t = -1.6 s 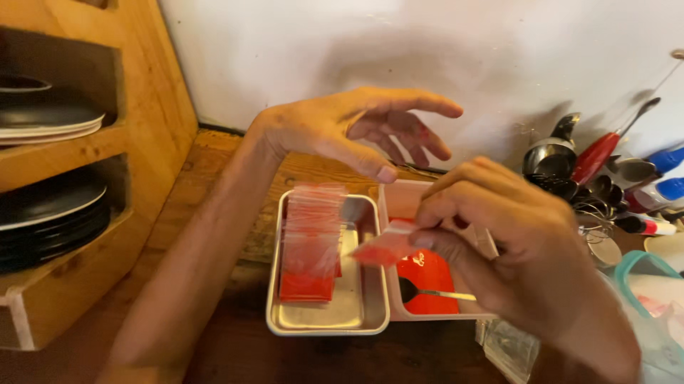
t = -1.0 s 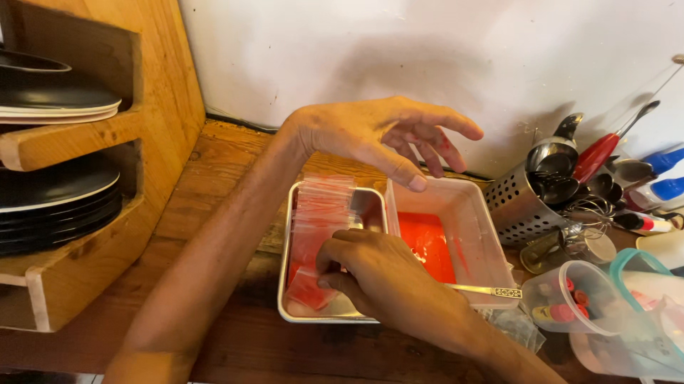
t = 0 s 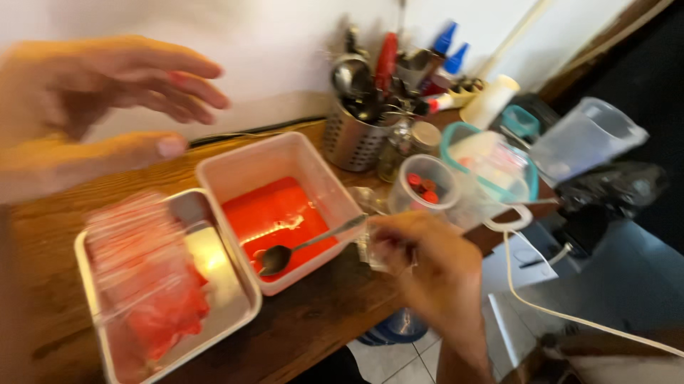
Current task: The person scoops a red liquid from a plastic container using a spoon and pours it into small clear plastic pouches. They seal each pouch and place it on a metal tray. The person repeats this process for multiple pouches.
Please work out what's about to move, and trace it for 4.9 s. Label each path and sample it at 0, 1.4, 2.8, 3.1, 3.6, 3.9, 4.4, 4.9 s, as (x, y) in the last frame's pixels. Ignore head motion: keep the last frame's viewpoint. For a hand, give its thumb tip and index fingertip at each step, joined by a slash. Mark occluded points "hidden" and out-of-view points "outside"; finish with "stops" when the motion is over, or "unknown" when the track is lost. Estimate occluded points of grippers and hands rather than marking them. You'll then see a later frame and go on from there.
small clear zip pouch: hidden (373, 236) (417, 293) (440, 306) (443, 328) (434, 320) (440, 330) (432, 327)
left hand: (179, 149)/(214, 73) (404, 318)/(398, 271) (425, 297)/(413, 269) (435, 304)/(437, 295) (430, 299)/(430, 297) (425, 296)/(425, 295) (429, 304)/(428, 303) (423, 295)/(419, 294)
right hand: (382, 238)/(371, 225) (377, 223)/(376, 220) (427, 286)/(423, 287) (428, 293)/(447, 302) (469, 312)/(434, 302) (445, 314)/(442, 316) (438, 308)/(433, 299) (439, 313)/(435, 301)

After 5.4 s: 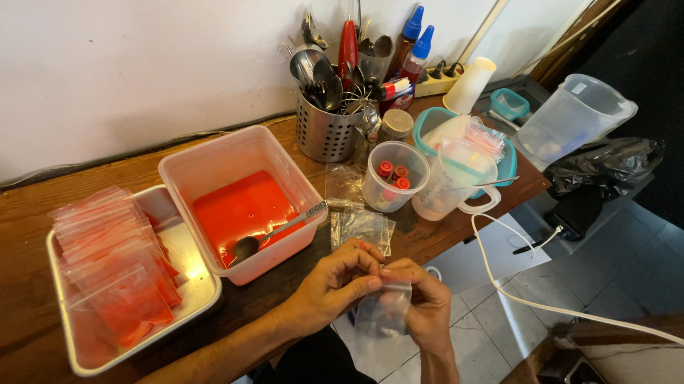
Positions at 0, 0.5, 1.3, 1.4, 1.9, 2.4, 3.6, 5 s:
small clear zip pouch: (382, 313) (388, 314) (358, 330) (371, 287) (354, 279) (226, 191) (179, 142) (200, 151)
metal spoon with patterned handle: (278, 229) (278, 229) (278, 229) (278, 229) (278, 229) (278, 229) (278, 229) (285, 217)
translucent rectangular plastic container: (243, 203) (243, 203) (243, 203) (243, 203) (243, 203) (243, 203) (243, 203) (265, 201)
left hand: (378, 281)/(377, 282) (379, 293)/(377, 295) (397, 308)/(398, 278) (392, 296)/(396, 270) (375, 301)/(369, 270) (244, 226)/(284, 174) (203, 152)/(210, 139) (205, 160)/(224, 138)
right hand: (381, 297)/(381, 275) (389, 315)/(396, 310) (386, 310)/(379, 308) (385, 298)/(370, 279) (374, 299)/(374, 291) (267, 212)/(269, 207) (262, 145)/(253, 136) (314, 205)/(303, 203)

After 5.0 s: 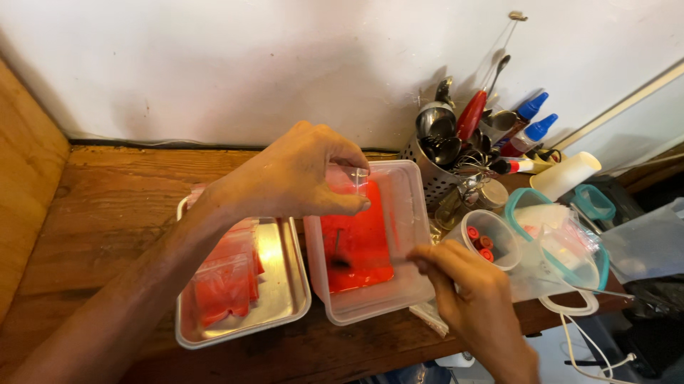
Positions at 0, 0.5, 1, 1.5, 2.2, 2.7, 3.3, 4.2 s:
small clear zip pouch: (346, 186) (334, 172) (329, 179) (329, 161) (327, 181) (339, 182) (352, 199) (375, 228)
metal spoon with patterned handle: (379, 261) (381, 266) (389, 266) (389, 268) (373, 238) (398, 268) (419, 286) (414, 303)
translucent rectangular plastic container: (369, 241) (358, 227) (363, 233) (363, 233) (363, 233) (375, 239) (383, 253) (396, 267)
left hand: (354, 197)/(366, 179) (347, 188)/(348, 169) (350, 199)/(347, 179) (355, 187)/(360, 163) (348, 197)/(340, 174) (354, 195)/(352, 179) (367, 219)/(373, 192) (385, 245)/(347, 235)
right hand: (421, 263)/(410, 258) (421, 263)/(419, 249) (428, 276)/(431, 254) (501, 280)/(492, 266) (413, 232)/(416, 234) (450, 260)/(436, 254) (448, 287)/(440, 280) (450, 313)/(436, 307)

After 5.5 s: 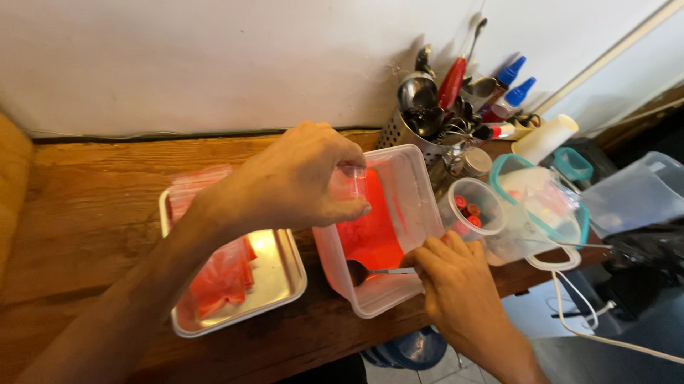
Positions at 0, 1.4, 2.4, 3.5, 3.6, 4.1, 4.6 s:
small clear zip pouch: (347, 186) (318, 172) (293, 176) (307, 189) (309, 192) (315, 206) (318, 188)
metal spoon with patterned handle: (389, 271) (382, 165) (349, 217) (397, 208) (403, 203) (380, 184) (367, 172)
translucent rectangular plastic container: (383, 230) (352, 217) stops
left hand: (351, 197)/(316, 182) (328, 196)/(343, 167) (319, 183)/(320, 170) (330, 199)/(332, 195) (331, 204)/(343, 200) (340, 219)/(317, 211) (349, 204)/(349, 200)
right hand: (418, 268)/(405, 269) (422, 163)/(406, 165) (373, 210)/(365, 217) (432, 188)/(417, 198) (441, 180)/(425, 190) (419, 168)/(403, 177) (420, 152)/(395, 157)

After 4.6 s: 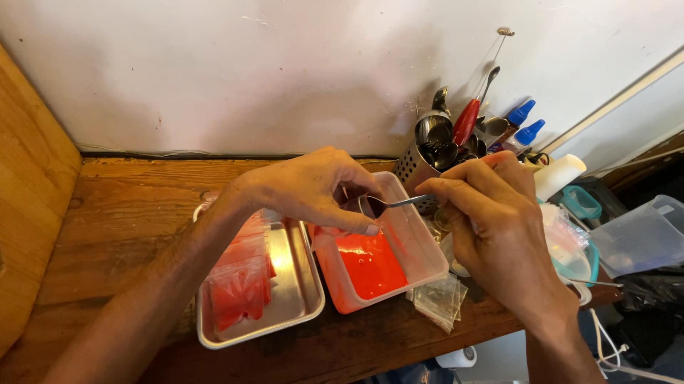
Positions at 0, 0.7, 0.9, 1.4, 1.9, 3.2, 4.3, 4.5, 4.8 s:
small clear zip pouch: (347, 213) (350, 208) (350, 208) (327, 201) (323, 209) (326, 211) (330, 220) (330, 218) (332, 202)
metal spoon with patterned handle: (400, 203) (397, 202) (398, 201) (398, 225) (376, 267) (411, 227) (396, 201) (413, 197) (409, 246)
left hand: (376, 229)/(375, 226) (378, 224)/(398, 206) (378, 226)/(400, 210) (351, 217)/(365, 197) (347, 223)/(349, 210) (345, 227)/(356, 213) (352, 237)/(331, 219) (349, 235)/(344, 222) (332, 217)/(368, 194)
right hand: (444, 186)/(421, 190) (447, 187)/(422, 189) (450, 189)/(425, 188) (431, 224)/(414, 220) (398, 255)/(397, 262) (455, 213)/(433, 218) (440, 189)/(420, 192) (463, 193)/(440, 189) (453, 241)/(433, 232)

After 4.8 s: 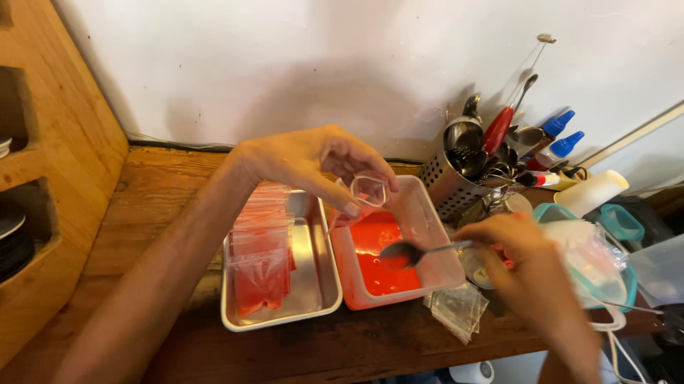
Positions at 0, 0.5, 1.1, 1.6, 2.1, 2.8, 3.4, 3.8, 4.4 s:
small clear zip pouch: (358, 199) (348, 214) (343, 221) (349, 201) (321, 212) (272, 290) stops
metal spoon with patterned handle: (431, 251) (408, 284) (451, 268) (451, 268) (451, 268) (451, 268) (395, 268) (381, 266) (378, 264)
left hand: (357, 213)/(394, 194) (341, 224)/(356, 178) (356, 250)/(367, 201) (349, 227)/(342, 217) (332, 191)/(329, 194) (259, 279)/(254, 272) (312, 206)/(311, 186) (295, 192)/(292, 181) (297, 199)/(294, 192)
right hand: (477, 250)/(456, 239) (430, 277)/(418, 264) (364, 211)/(372, 204) (366, 176)/(373, 178) (339, 195)/(337, 193) (298, 279)/(290, 252) (389, 244)/(379, 250) (384, 248)/(383, 253) (383, 249)/(393, 250)

